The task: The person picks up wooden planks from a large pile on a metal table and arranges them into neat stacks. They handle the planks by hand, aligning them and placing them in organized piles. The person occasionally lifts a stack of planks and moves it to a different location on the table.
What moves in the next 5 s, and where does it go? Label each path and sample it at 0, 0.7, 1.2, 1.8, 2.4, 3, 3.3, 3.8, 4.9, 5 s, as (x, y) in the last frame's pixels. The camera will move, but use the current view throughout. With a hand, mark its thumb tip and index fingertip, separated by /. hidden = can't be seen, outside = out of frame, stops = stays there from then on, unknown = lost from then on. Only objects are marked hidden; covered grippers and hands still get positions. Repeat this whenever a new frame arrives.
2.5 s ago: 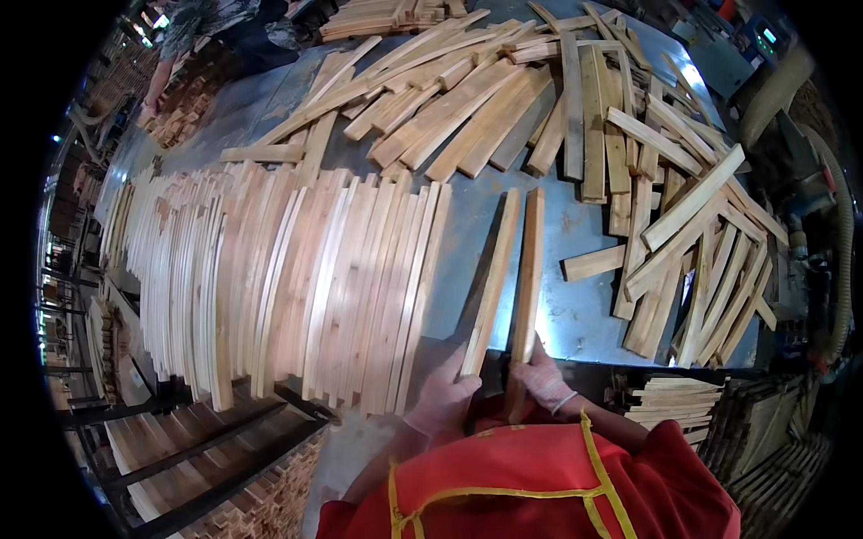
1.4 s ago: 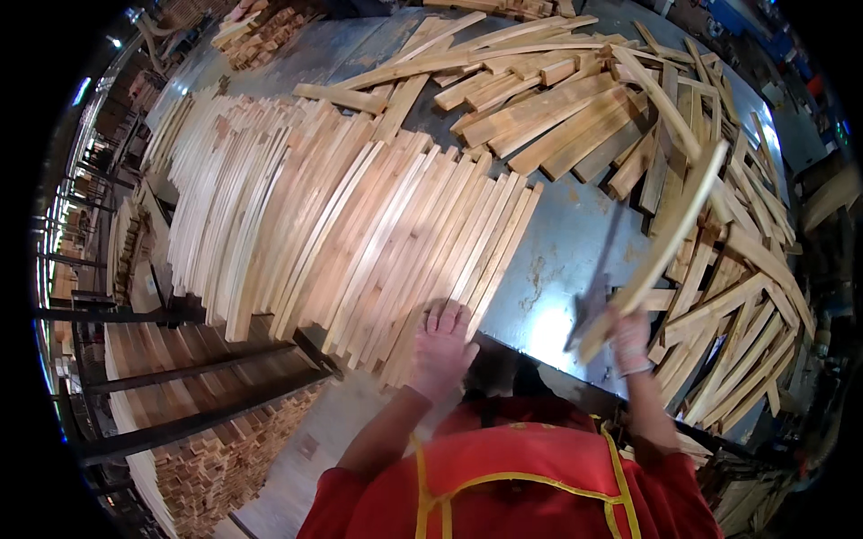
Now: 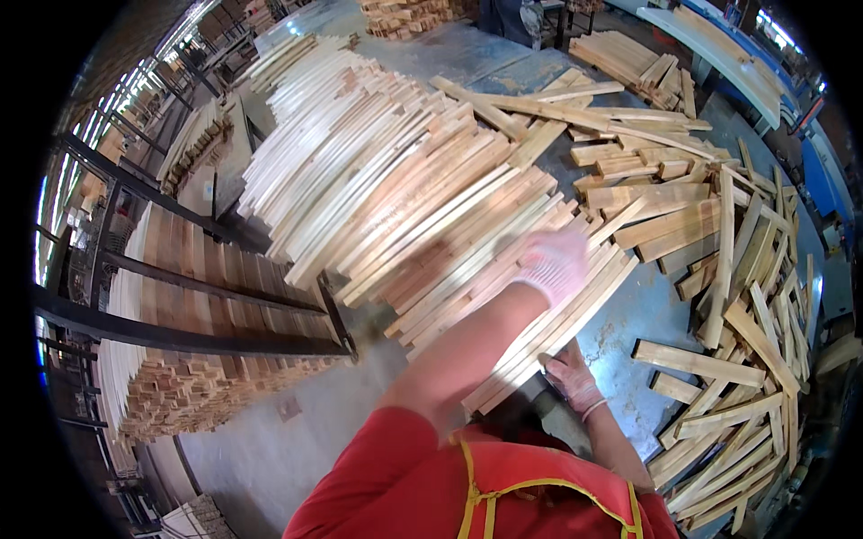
wooden plank: (724, 256) (709, 260) (664, 284) (579, 320) (579, 320) hidden hidden hidden hidden hidden
wooden plank: hidden (742, 342) (742, 342) (700, 355) (745, 395) (713, 401) (613, 382) hidden hidden hidden
wooden plank: hidden (714, 368) (714, 368) (714, 368) (703, 371) (654, 391) (624, 364) hidden hidden hidden
wooden plank: hidden hidden hidden (744, 416) (744, 416) (744, 416) (744, 416) (737, 430) (634, 382) (627, 381)
wooden plank: hidden hidden hidden hidden hidden hidden (715, 467) (715, 467) (637, 391) (622, 380)
left hand: (577, 256)/(572, 245) (483, 303)/(484, 267) (571, 380)/(578, 346) (542, 379)/(550, 345) (553, 377)/(567, 343) (582, 427)/(585, 399) (560, 402)/(570, 381) (562, 406)/(582, 376) (549, 460)/(556, 433) (544, 457)/(551, 427)
right hand: (546, 361)/(556, 337) (694, 319)/(718, 307) (637, 335)/(653, 320) (649, 375)/(684, 365) (674, 375)/(681, 358) (699, 394)/(720, 398) (572, 403)/(597, 390) (715, 425)/(728, 432) (642, 391)/(632, 392) (627, 383)/(617, 387)

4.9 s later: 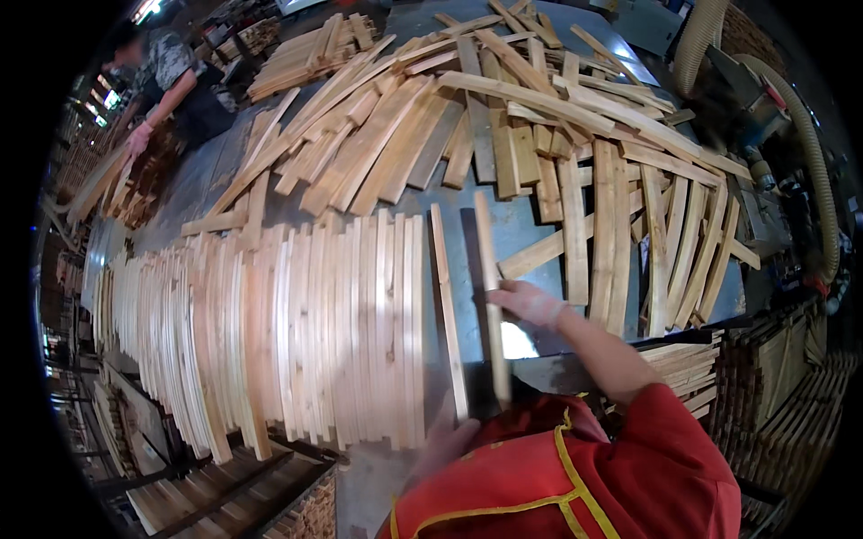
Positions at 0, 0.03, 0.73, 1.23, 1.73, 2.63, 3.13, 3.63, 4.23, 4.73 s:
wooden plank: (491, 296) (471, 302) (425, 308) hidden hidden hidden hidden hidden hidden hidden
wooden plank: (655, 249) (655, 249) (651, 256) (610, 9) hidden hidden hidden hidden hidden hidden
wooden plank: hidden hidden hidden (515, 109) (471, 125) (431, 308) hidden hidden hidden hidden
wooden plank: hidden hidden hidden hidden hidden (459, 178) (489, 249) (447, 301) hidden hidden
wooden plank: hidden hidden hidden hidden hidden (553, 130) (553, 130) (553, 130) (418, 192) (436, 246)
wooden plank: hidden hidden hidden hidden hidden hidden hidden hidden (514, 159) (605, 208)
left hand: (474, 422)/(462, 395) (470, 422)/(454, 395) (433, 370)/(410, 337) (435, 363)/(409, 331) (439, 361)/(415, 334) (452, 353)/(426, 320) (460, 354)/(435, 327) (474, 381)/(446, 353) (456, 385)/(447, 358) (466, 382)/(448, 354)
right hand: (488, 296)/(493, 300) (471, 303)/(479, 309) (620, 325)/(616, 319) (598, 68)/(607, 60) (535, 150)/(542, 116) (490, 277)/(490, 259) (524, 314)/(527, 278) (486, 277)/(480, 246) (487, 170)/(475, 137) (526, 276)/(516, 228)

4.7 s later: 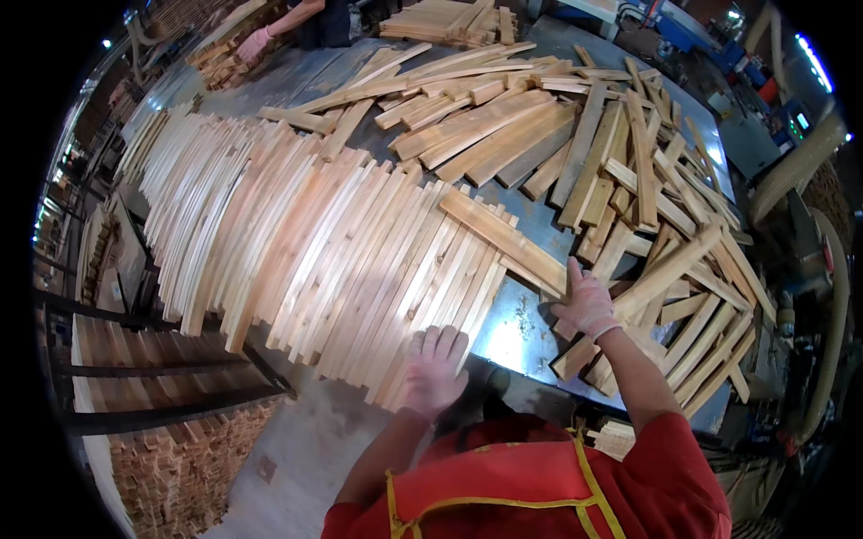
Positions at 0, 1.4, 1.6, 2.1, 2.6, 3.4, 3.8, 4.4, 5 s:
wooden plank: (654, 283) (542, 323) (507, 309) (504, 297) hidden hidden hidden hidden hidden
bundle of wooden planks: hidden (452, 308) (452, 308) (452, 313) (497, 310) (494, 312) (462, 312) (435, 312) (476, 296)
left hand: (466, 372)/(464, 338) (219, 289)/(201, 266) (259, 324)/(231, 302) (399, 403)/(399, 401) (489, 315)/(446, 298) (440, 315)/(444, 282) (409, 329)/(414, 304) (336, 377)/(336, 373) (436, 343)/(412, 316)
right hand: (560, 307)/(573, 261) (536, 332)/(542, 323) (493, 321)/(511, 316) (497, 320)/(513, 304) (520, 307)/(533, 289) (525, 324)/(535, 284) (511, 340)/(517, 315) (478, 326)/(491, 307) (508, 325)/(519, 320)

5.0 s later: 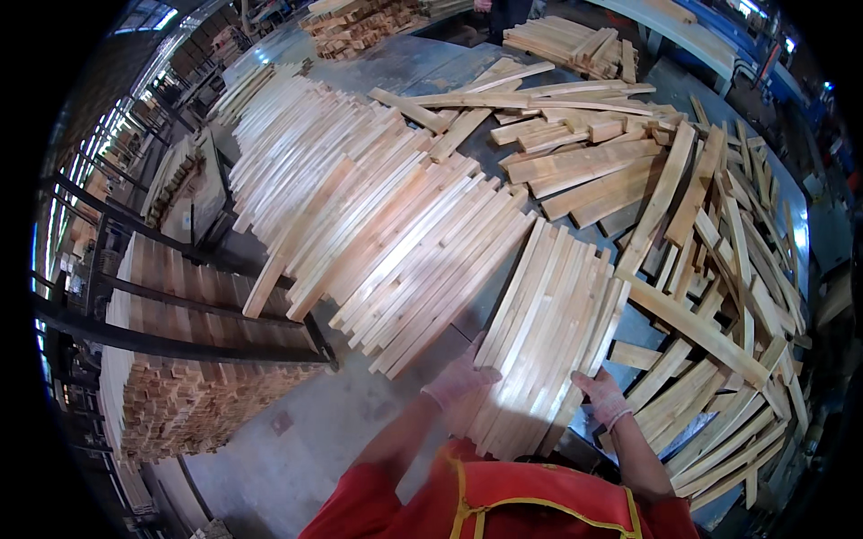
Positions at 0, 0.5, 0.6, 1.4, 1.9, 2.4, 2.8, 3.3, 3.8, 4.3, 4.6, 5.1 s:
bundle of wooden planks: (550, 337) (490, 187) (468, 132) (367, 208) (128, 369) (124, 448) (93, 378) (128, 308) hidden hidden hidden hidden
wooden plank: hidden hidden hidden hidden hidden hidden hidden hidden (668, 330) (668, 330) (683, 343) (619, 331)
wooden plank: hidden hidden hidden hidden hidden hidden hidden hidden hidden (744, 400) (744, 400) (743, 365)
left hand: (499, 372)/(483, 336) (404, 272)/(387, 187) (378, 238)/(356, 149) (305, 306)/(246, 240) (199, 483)/(172, 477) (163, 493)/(151, 489) (96, 407)/(91, 395) (109, 320)/(121, 318) (110, 371)/(93, 354) (354, 414)/(366, 376) (432, 390)/(450, 350) (545, 368)/(563, 318)
right hand: (571, 373)/(582, 370) (550, 270)/(573, 236) (546, 229)/(575, 183) (464, 244)/(476, 234) (207, 414)/(211, 402) (138, 443)/(135, 419) (91, 355)/(91, 327) (116, 387)/(104, 367) (272, 437)/(281, 407) (525, 414)/(549, 402) (617, 352)/(625, 356) (688, 392)/(713, 400)

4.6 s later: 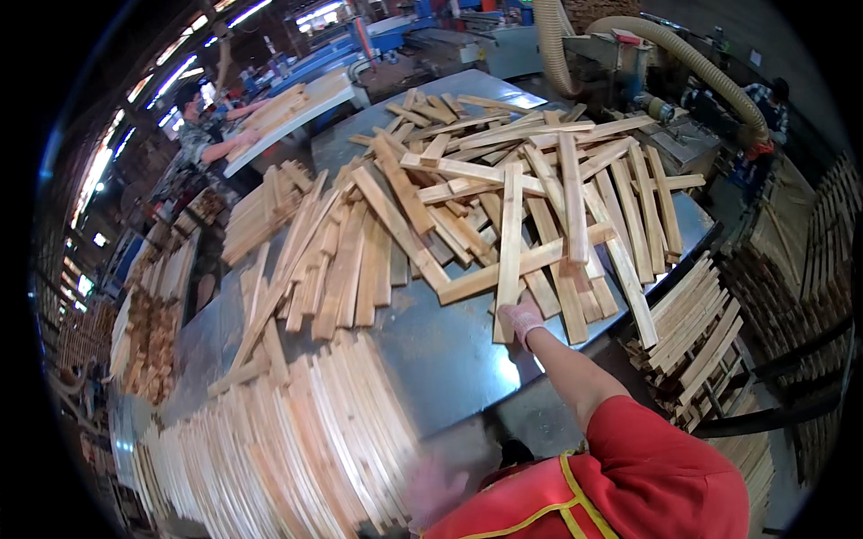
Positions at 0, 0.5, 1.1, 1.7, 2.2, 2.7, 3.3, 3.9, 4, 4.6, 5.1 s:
wooden plank: (510, 249) (473, 307) (385, 391) hidden hidden hidden hidden hidden hidden hidden hidden
wooden plank: (573, 199) (544, 196) (492, 302) (454, 346) (403, 404) hidden hidden hidden hidden hidden hidden
wooden plank: hidden hidden hidden hidden (510, 240) (510, 240) (451, 288) (378, 391) hidden hidden hidden
wooden plank: hidden hidden hidden hidden hidden (547, 236) (505, 287) (419, 373) hidden hidden hidden
wooden plank: hidden hidden hidden hidden hidden hidden hidden (517, 255) (517, 259) (438, 311) (425, 380)
wooden plank: (529, 261) (529, 261) (529, 261) (529, 261) (529, 261) (529, 261) (529, 261) (529, 261) (529, 261) (529, 261) (466, 325)
left hand: (467, 477)/(438, 450) (488, 378)/(453, 349) (437, 431)/(405, 420) (384, 459)/(366, 448) (300, 530)/(271, 514) (422, 410)/(395, 389) (507, 371)/(475, 359) (468, 441)/(433, 423) (459, 441)/(425, 426) (498, 382)/(460, 372) (462, 432)/(430, 421)
right hand: (499, 311)/(510, 303) (554, 253)/(571, 228) (525, 355)/(513, 332) (480, 394)/(477, 381) (462, 389)/(455, 376) (523, 225)/(550, 206) (504, 316)/(503, 282) (468, 356)/(458, 324) (518, 316)/(514, 276) (468, 368)/(464, 325) (507, 340)/(492, 321)

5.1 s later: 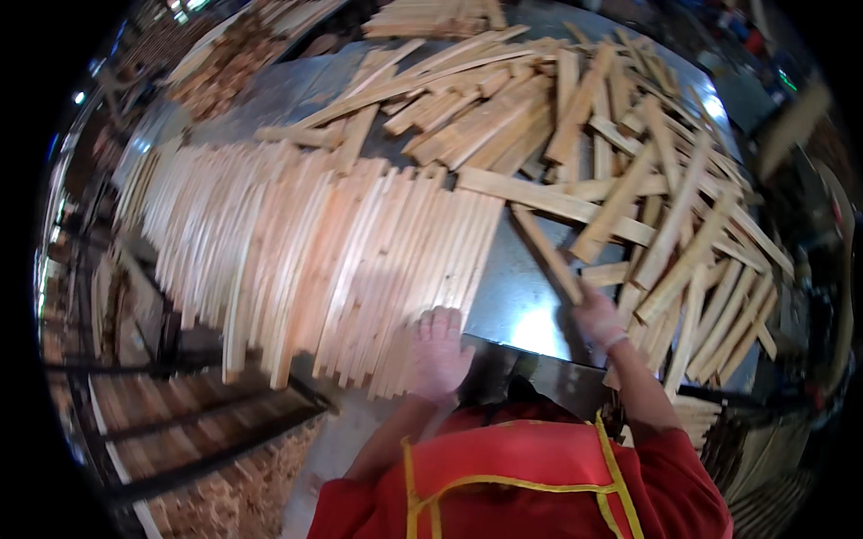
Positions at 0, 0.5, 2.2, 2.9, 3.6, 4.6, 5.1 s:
wooden plank: (553, 263) (475, 273) hidden hidden hidden hidden hidden
wooden plank: hidden (667, 209) (649, 174) (505, 271) hidden hidden hidden
wooden plank: hidden hidden (481, 200) (481, 200) (481, 200) (481, 200) (474, 127)
bundle of wooden planks: hidden hidden hidden (454, 289) (454, 289) (474, 314) (479, 295)
left hand: (467, 348)/(450, 315) (474, 352)/(459, 313) (476, 359)/(474, 324) (496, 361)/(480, 320) (483, 357)/(486, 330) (418, 388)/(414, 379) (443, 339)/(420, 333)
right hand: (571, 308)/(573, 280) (529, 255)/(527, 261) (648, 204)/(665, 173) (494, 319)/(510, 305) (569, 154)/(561, 159) (520, 283)/(535, 264) (484, 164)/(480, 153)

